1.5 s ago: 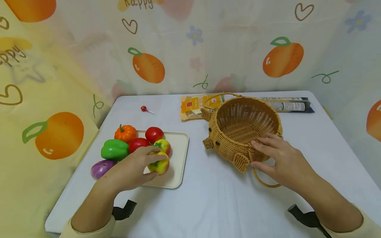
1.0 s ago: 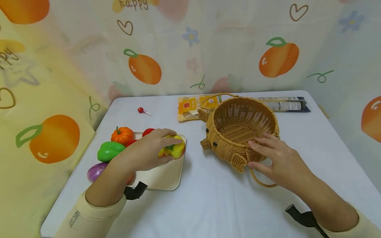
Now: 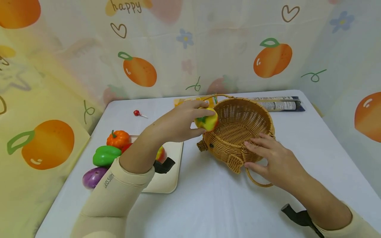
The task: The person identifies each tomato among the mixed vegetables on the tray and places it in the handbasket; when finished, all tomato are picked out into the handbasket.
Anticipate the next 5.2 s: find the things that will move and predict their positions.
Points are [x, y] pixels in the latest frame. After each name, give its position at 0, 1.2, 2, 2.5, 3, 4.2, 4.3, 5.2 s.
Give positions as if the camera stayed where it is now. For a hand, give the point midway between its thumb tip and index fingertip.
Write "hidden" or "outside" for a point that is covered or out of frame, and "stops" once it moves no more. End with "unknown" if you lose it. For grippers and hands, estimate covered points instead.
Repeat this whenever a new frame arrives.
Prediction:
red-yellow tomato: [207, 120] [238, 142] stops
red-yellow tomato: [160, 155] [160, 155] [160, 155] [160, 155] [157, 153] [159, 152] [160, 152] [174, 140]
left hand: [206, 123] [227, 128] [198, 135] [177, 142] [162, 155] [162, 155] [162, 154] [176, 142]

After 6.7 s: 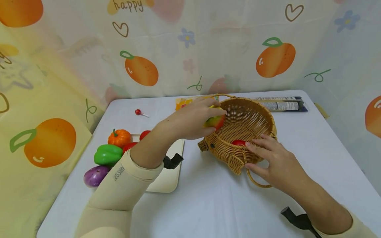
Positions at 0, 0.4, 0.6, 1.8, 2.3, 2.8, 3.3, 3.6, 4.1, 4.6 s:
red-yellow tomato: [215, 120] [226, 122] [231, 123] hidden [220, 137] stops
red-yellow tomato: [146, 136] [146, 136] [146, 136] [146, 136] [146, 136] [146, 136] [146, 136] [149, 139] [151, 139] [155, 139]
left hand: [216, 122] [229, 124] [232, 126] [227, 125] [203, 121] [177, 125] [161, 133] [156, 137] [154, 140] [159, 140]

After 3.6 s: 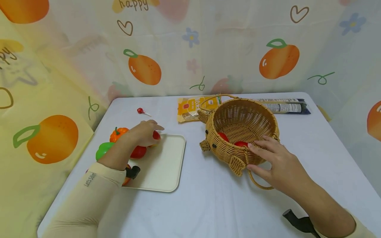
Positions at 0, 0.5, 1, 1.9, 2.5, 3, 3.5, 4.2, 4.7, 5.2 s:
red-yellow tomato: [154, 138] [155, 137] [159, 137] [184, 127] [205, 119] [221, 118] [232, 124] [232, 130] stops
left hand: [159, 136] [156, 139] [161, 139] [186, 128] [205, 121] [221, 120] [232, 127] [236, 131] [222, 131] [196, 134]

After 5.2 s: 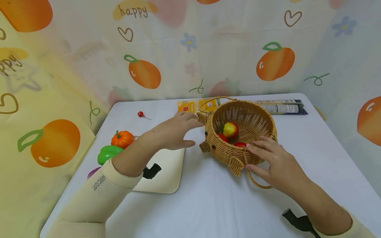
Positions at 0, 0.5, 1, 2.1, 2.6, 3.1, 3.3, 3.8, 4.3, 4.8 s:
red-yellow tomato: [141, 154] [141, 154] [141, 154] [141, 152] [148, 150] [159, 142] [165, 138] [185, 129] [205, 121] [228, 122]
left hand: [195, 135] [168, 140] [149, 147] [143, 153] [149, 151] [160, 144] [167, 141] [186, 130] [205, 123] [228, 124]

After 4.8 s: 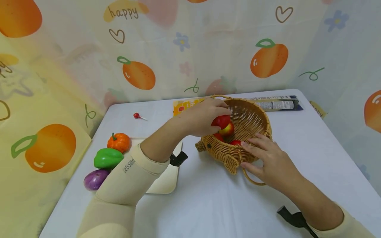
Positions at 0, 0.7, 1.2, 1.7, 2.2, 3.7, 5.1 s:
red-yellow tomato: [221, 121] [236, 130] [250, 136] stops
red-yellow tomato: [115, 180] [115, 180] [115, 180] [115, 180] [115, 180] [116, 179] [126, 176]
left hand: [222, 123] [229, 131] [217, 131] [192, 138] [169, 146] [125, 180] [133, 174]

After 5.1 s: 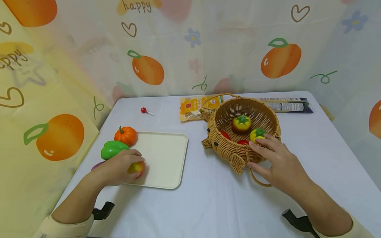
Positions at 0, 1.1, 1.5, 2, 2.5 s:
red-yellow tomato: [135, 169] [164, 139] [184, 129] [216, 117] [232, 121]
left hand: [139, 169] [167, 142] [185, 132] [218, 119] [233, 124]

